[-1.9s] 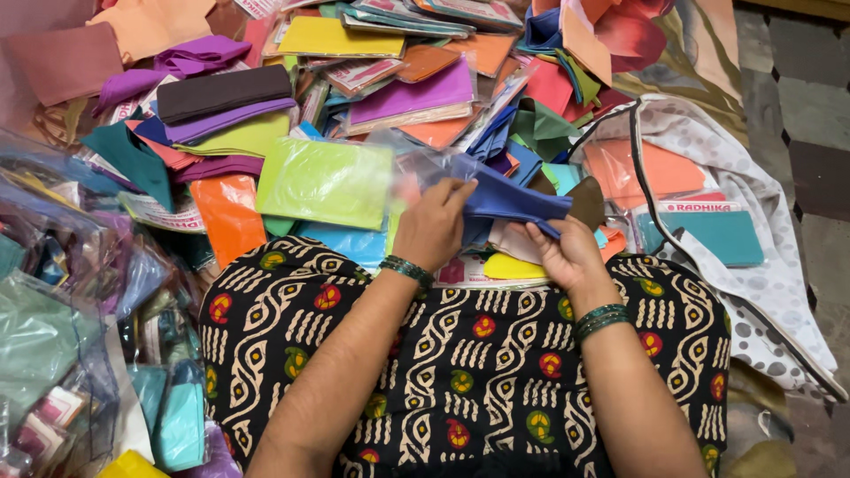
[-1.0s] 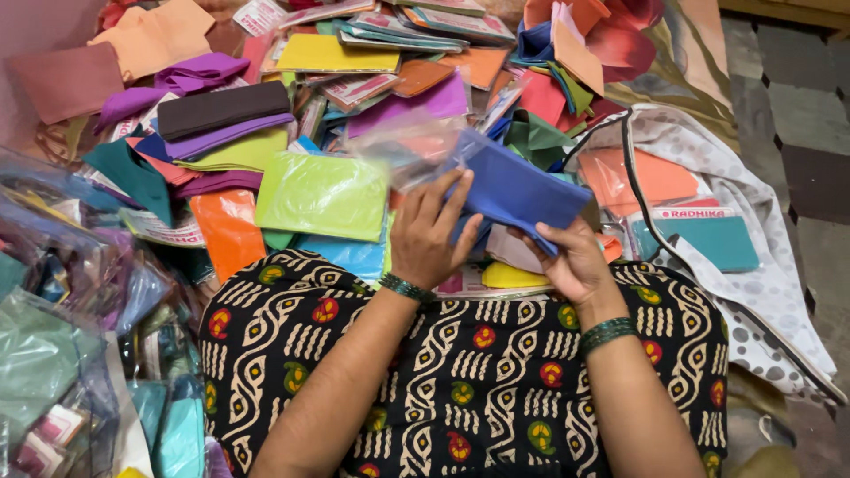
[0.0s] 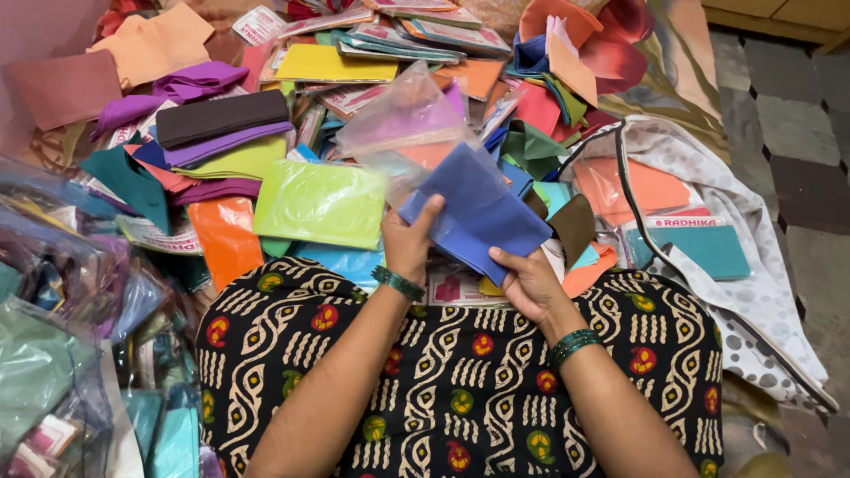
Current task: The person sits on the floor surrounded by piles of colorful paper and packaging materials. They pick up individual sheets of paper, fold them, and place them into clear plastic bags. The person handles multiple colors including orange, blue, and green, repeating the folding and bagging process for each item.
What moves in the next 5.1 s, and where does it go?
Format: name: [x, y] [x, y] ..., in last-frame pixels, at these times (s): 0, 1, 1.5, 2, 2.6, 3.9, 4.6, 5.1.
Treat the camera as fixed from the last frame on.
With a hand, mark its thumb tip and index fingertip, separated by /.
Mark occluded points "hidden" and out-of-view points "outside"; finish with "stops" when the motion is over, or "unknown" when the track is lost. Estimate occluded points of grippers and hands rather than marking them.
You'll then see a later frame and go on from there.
folded blue fabric: [475, 212] [461, 190] [453, 200] [483, 235] [460, 261] [495, 180] [474, 236] [441, 227]
clear plastic sleeve: [418, 137] [458, 186] [453, 197] [483, 235] [460, 261] [495, 180] [471, 233] [438, 224]
pale pink cloth: [506, 258] [506, 258] [503, 244] [575, 203] [488, 224] [567, 220] [518, 214] [512, 245]
left hand: [439, 200]/[436, 194] [482, 245]/[469, 232] [432, 245]/[423, 227] [416, 194]/[430, 182] [443, 235]/[446, 213] [442, 217]/[454, 204] [433, 242]/[444, 250] [387, 204]/[395, 215]
right hand: [494, 250]/[495, 224] [501, 240]/[501, 242] [495, 278]/[515, 221] [570, 227]/[578, 201] [491, 251]/[468, 225] [572, 228]/[573, 215] [519, 243]/[494, 217] [522, 265]/[504, 241]

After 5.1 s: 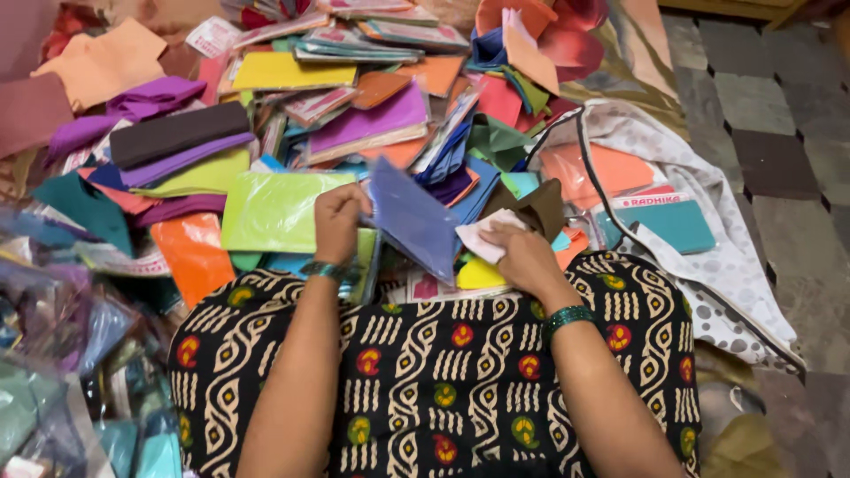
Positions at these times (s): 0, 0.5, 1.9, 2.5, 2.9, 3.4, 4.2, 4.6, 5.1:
folded blue fabric: [412, 220] [450, 232] [610, 181] stops
clear plastic sleeve: [409, 218] [449, 232] [600, 181] stops
pale pink cloth: [486, 234] [532, 208] [497, 234] [530, 211] [532, 195] [496, 230] [511, 267] stops
folded lime green fabric: [282, 211] [282, 211] [287, 217] [409, 212] [417, 236] [442, 226] [477, 232] [465, 215] [465, 214]
clear plastic sleeve: [286, 211] [286, 211] [289, 217] [409, 213] [416, 237] [441, 227] [477, 233] [467, 214] [470, 212]
left hand: [359, 202]/[367, 213] [374, 186]/[391, 183] [362, 223]/[329, 186] [471, 280]/[473, 255] [394, 225]/[363, 228] [415, 216]/[406, 206] [428, 224]/[410, 222] [403, 210]/[400, 216] [398, 203]/[398, 201]
right hand: [498, 253]/[479, 231] [488, 226]/[494, 229] [496, 255]/[490, 228] [537, 219]/[537, 195] [539, 225]/[528, 183] [475, 232]/[480, 207] [521, 216]/[520, 205] [514, 213]/[505, 211] [521, 214]/[519, 207]

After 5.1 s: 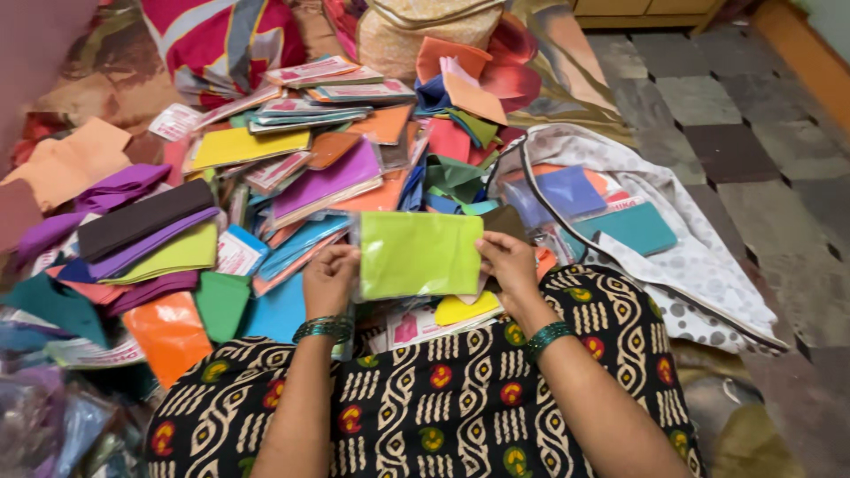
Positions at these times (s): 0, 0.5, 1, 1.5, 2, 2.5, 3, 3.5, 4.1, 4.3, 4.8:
folded lime green fabric: [421, 254] [431, 269] [428, 275] [435, 270] [452, 227] [417, 268] [428, 264] [436, 257] [393, 271] [387, 272] [376, 277]
clear plastic sleeve: [416, 254] [423, 270] [413, 279] [335, 284] [335, 288] [272, 282] [272, 282] hidden hidden hidden hidden
white card insert: hidden hidden hidden hidden hidden hidden [357, 256] [329, 265] [301, 286] [299, 285] [292, 286]
left hand: [357, 254]/[357, 252] [375, 266]/[380, 267] [362, 267]/[354, 251] [344, 261]/[345, 235] [383, 302]/[363, 259] [353, 259]/[347, 249] [329, 251]/[324, 254] [287, 255]/[268, 251] [425, 287]/[414, 276] [424, 284]/[410, 276] [421, 283]/[405, 283]
right hand: [479, 243]/[476, 236] [475, 248]/[475, 240] [477, 256]/[480, 248] [473, 257]/[474, 244] [492, 233]/[492, 222] [457, 257]/[451, 244] [472, 254]/[471, 243] [481, 244]/[481, 234] [450, 249]/[435, 248] [442, 255]/[429, 253] [430, 268]/[419, 263]

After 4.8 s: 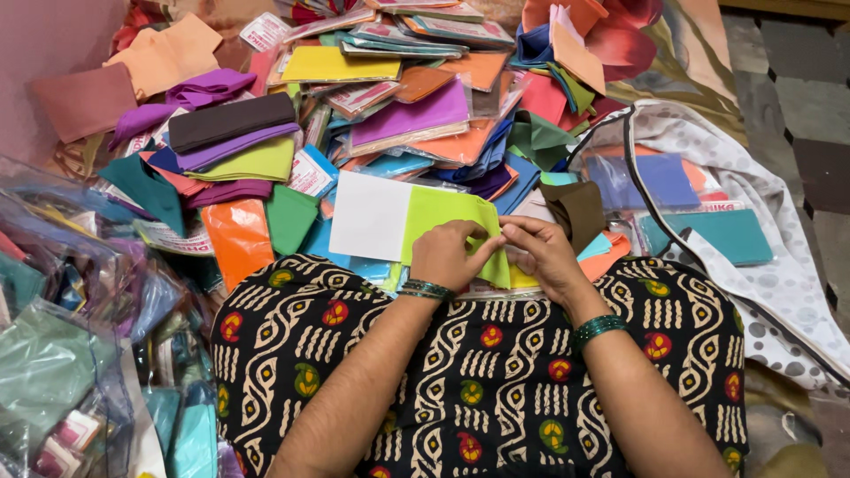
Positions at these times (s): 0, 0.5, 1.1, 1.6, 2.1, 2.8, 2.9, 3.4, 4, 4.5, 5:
folded lime green fabric: [454, 226] [471, 235] [455, 219] [452, 230] stops
left hand: [504, 240]/[483, 238] [467, 225]/[460, 231] [342, 208]/[334, 199] [359, 214]/[339, 178] [417, 179]/[375, 165] [453, 249]/[465, 236] [468, 251]/[474, 241] [470, 259]/[475, 239] [469, 262]/[476, 238] [472, 275]/[477, 245] [477, 277]/[479, 258]
right hand: [510, 229]/[497, 222] [498, 241]/[495, 231] [556, 214]/[559, 206] [463, 272]/[459, 251] [471, 258]/[475, 218] [501, 236]/[512, 216] [499, 238]/[512, 220] [523, 225]/[518, 227] [514, 225]/[513, 230] [466, 234]/[465, 226] [442, 202]/[444, 197]

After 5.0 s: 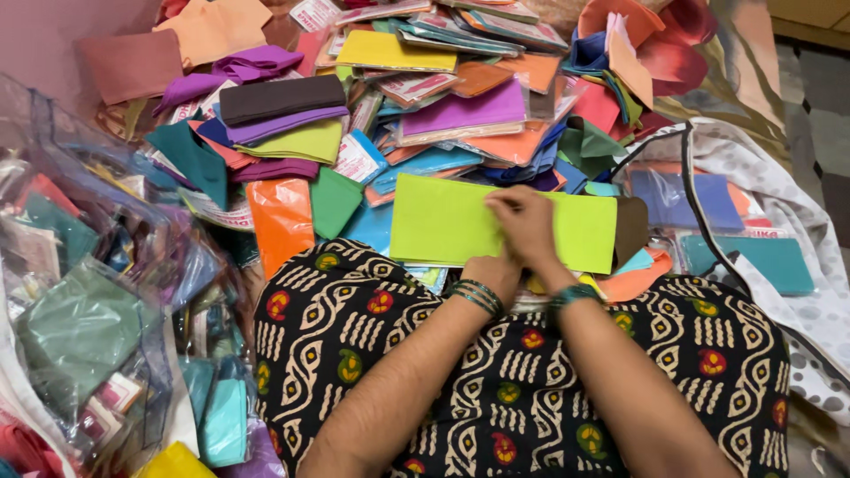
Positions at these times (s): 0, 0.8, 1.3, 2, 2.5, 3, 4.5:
folded lime green fabric: [498, 226] [468, 231] [488, 227] [493, 222] [502, 231] stops
left hand: [511, 278]/[514, 259] [492, 243]/[485, 224] [446, 195]/[445, 200] [455, 193]/[444, 168] [409, 216]/[377, 192] [411, 218]/[407, 218] [346, 164]/[270, 147]
right hand: [489, 200]/[491, 195] [527, 230]/[533, 207] [507, 256]/[504, 248] [588, 224]/[605, 213] [597, 228]/[593, 220] [569, 235]/[576, 219] [580, 234]/[598, 219]

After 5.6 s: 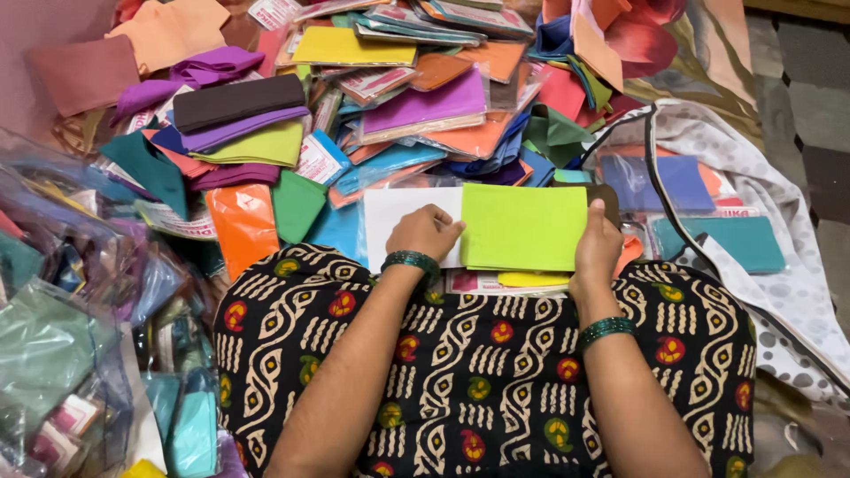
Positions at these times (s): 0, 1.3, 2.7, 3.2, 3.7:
folded lime green fabric: [523, 228] [522, 202] [573, 170] [553, 192] [535, 206]
clear plastic sleeve: [379, 189] [379, 189] [257, 151] [379, 197] [380, 201]
white card insert: [409, 223] [429, 233] [483, 263] stops
left hand: [466, 224]/[449, 220] [454, 215]/[457, 180] [344, 158]/[364, 134] [459, 199]/[452, 180] [436, 223]/[433, 213]
right hand: [594, 206]/[573, 217] [546, 226]/[552, 208] [581, 213]/[587, 202] [572, 219]/[580, 205] [570, 232]/[572, 212]

